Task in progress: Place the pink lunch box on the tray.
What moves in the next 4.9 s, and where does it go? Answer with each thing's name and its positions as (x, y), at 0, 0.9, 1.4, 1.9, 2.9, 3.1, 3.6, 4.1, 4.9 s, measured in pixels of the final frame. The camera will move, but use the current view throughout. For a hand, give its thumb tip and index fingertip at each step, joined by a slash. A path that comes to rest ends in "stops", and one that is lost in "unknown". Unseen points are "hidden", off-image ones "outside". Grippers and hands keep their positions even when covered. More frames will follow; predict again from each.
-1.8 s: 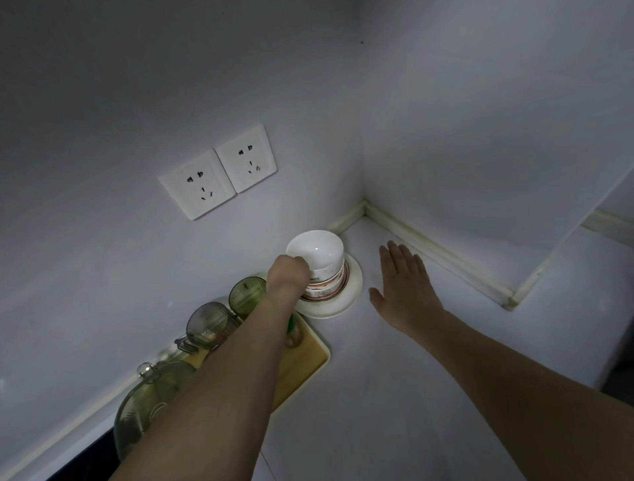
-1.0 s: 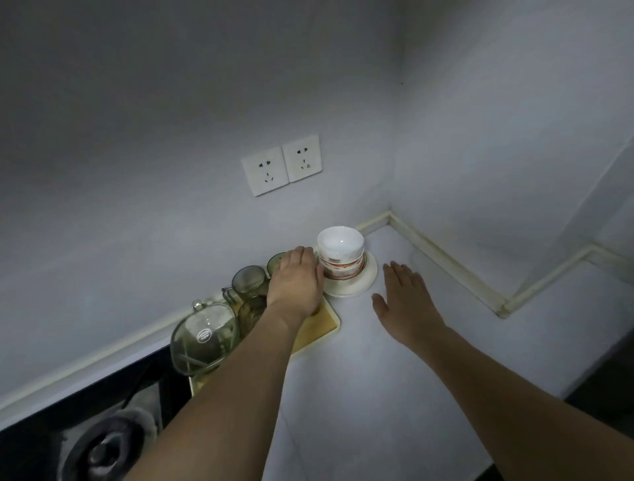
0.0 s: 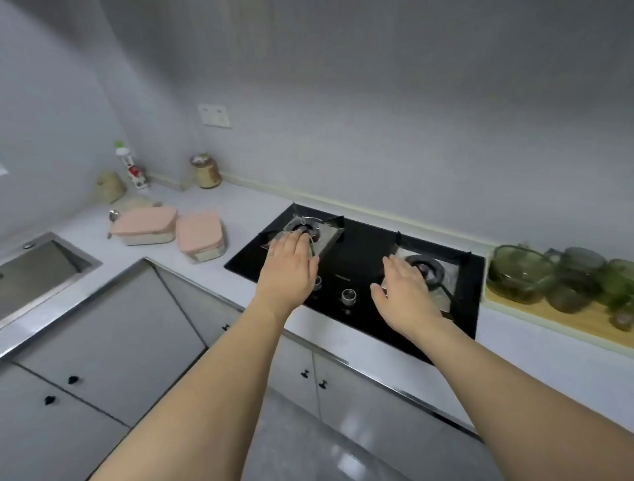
pink-lidded lunch box: (200, 234) (200, 234) (200, 234) (197, 236) (243, 244) (276, 270) (385, 303) (510, 312) (561, 345)
left hand: (313, 256)/(303, 234) (119, 236)/(113, 228) (166, 203)/(165, 198) (205, 212)/(202, 215) (249, 217)/(249, 229) (283, 239)/(287, 252) (389, 261)/(387, 273) (490, 271)/(478, 281) (527, 304)/(503, 318)
right hand: (373, 279)/(385, 253) (167, 238)/(174, 240) (196, 234)/(204, 242) (213, 243)/(216, 257) (262, 253)/(271, 261) (295, 286)/(300, 288) (423, 329)/(424, 327) (574, 331)/(568, 335) (622, 346)/(610, 357)

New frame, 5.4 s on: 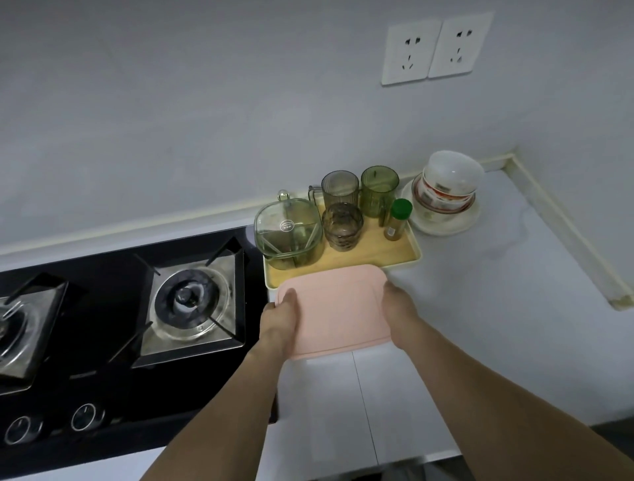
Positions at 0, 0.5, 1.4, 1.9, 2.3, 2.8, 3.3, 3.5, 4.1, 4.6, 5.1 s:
pink-lidded lunch box: (335, 310) (345, 310) (475, 259) (547, 231) (530, 207) (517, 190) stops
left hand: (288, 290)/(274, 303) (297, 289)/(288, 302) unknown

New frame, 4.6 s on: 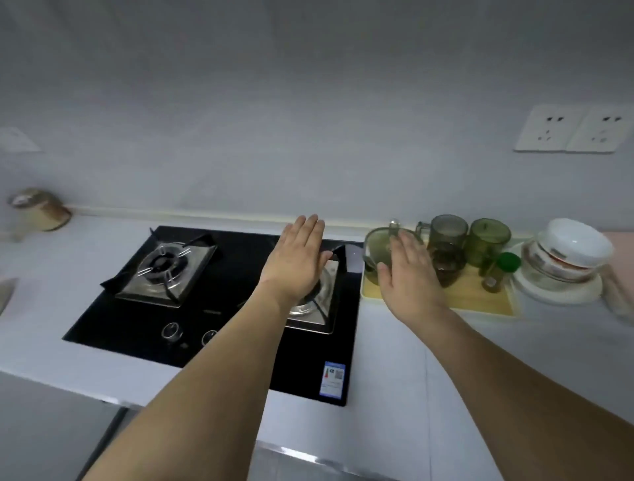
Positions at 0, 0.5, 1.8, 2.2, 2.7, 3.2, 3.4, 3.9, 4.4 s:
pink-lidded lunch box: (5, 294) (5, 294) (5, 294) (5, 294) outside (5, 296) (26, 284) (97, 294) (187, 383)
left hand: (329, 248)/(319, 217) outside outside outside outside outside outside outside/(0, 272) (80, 347)/(92, 349)
right hand: (383, 259)/(394, 230) (60, 349)/(80, 305) outside outside outside outside outside/(4, 275) (34, 305)/(59, 302) (104, 476)/(130, 459)

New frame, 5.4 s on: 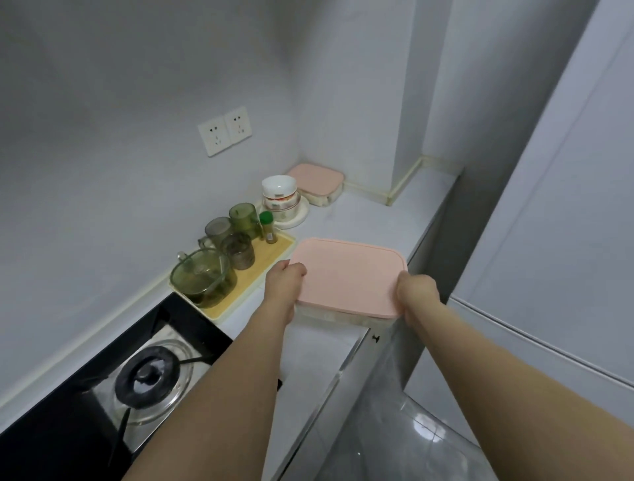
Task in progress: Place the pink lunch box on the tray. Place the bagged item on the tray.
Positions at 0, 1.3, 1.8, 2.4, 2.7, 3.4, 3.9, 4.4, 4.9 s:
pink-lidded lunch box: (349, 280) (340, 150) (324, 166) (318, 165) (319, 163) (321, 161) (321, 161) hidden hidden
left hand: (301, 268)/(299, 261) (320, 133)/(319, 131) (304, 154)/(307, 150) (299, 156)/(294, 149) (305, 154)/(297, 150) (293, 166)/(283, 154) (217, 248)/(190, 235) outside unknown
right hand: (407, 277)/(402, 286) (366, 164)/(367, 170) (343, 172)/(343, 174) (332, 170)/(336, 173) (334, 168)/(341, 171) (325, 177)/(326, 161) (264, 234)/(254, 213) outside/(19, 460) unknown

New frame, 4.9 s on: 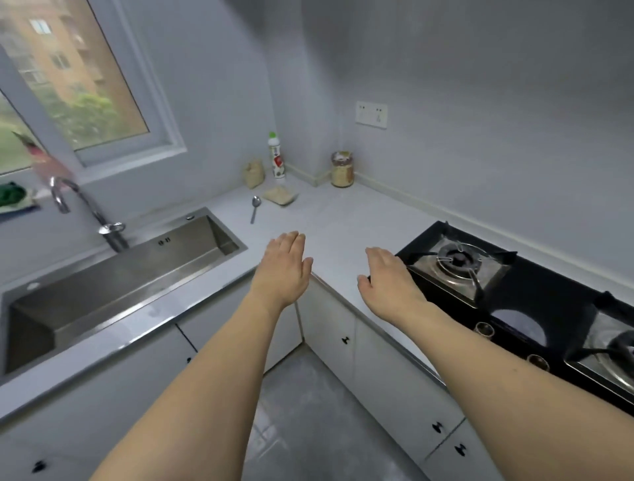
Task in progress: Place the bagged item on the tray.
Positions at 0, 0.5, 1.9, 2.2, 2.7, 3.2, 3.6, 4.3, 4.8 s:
clear bag of oats: (254, 175) (254, 175) (254, 175) (250, 173) (253, 176) (250, 173) (277, 171) (359, 199) (426, 224)
clear bag of oats: (280, 195) (280, 195) (280, 195) (271, 199) (273, 206) (277, 204) (297, 198) (369, 240) (423, 270)
left hand: (307, 255)/(299, 233) (264, 217)/(258, 206) (236, 162)/(230, 157) (247, 165)/(240, 164) (254, 167)/(242, 166) (249, 163)/(243, 159) (270, 161)/(266, 155) (346, 189)/(342, 180) (410, 212)/(409, 200)
right hand: (362, 271)/(370, 244) (305, 219)/(310, 203) (263, 177)/(274, 167) (262, 192)/(271, 172) (263, 196)/(269, 180) (268, 191)/(274, 182) (284, 185)/(293, 175) (354, 221)/(369, 214) (402, 246)/(427, 240)

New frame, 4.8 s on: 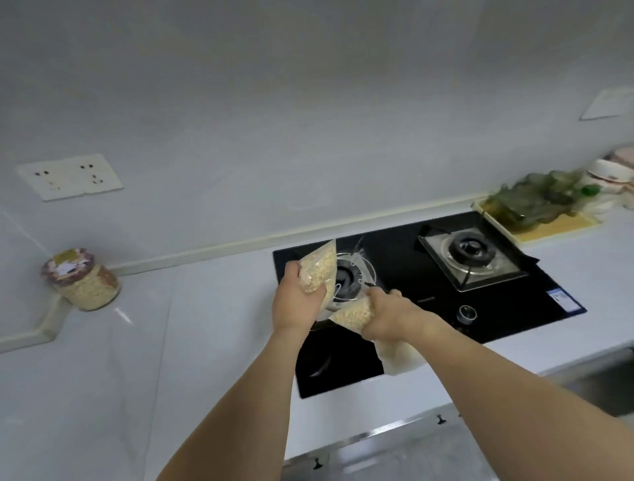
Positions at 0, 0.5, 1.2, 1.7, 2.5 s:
clear bag of oats: (319, 272) (533, 270) outside outside outside
clear bag of oats: (369, 323) (589, 342) outside outside outside
left hand: (324, 282)/(305, 268) (543, 279)/(523, 262) outside outside outside
right hand: (368, 334)/(366, 298) (589, 352)/(584, 319) outside outside outside

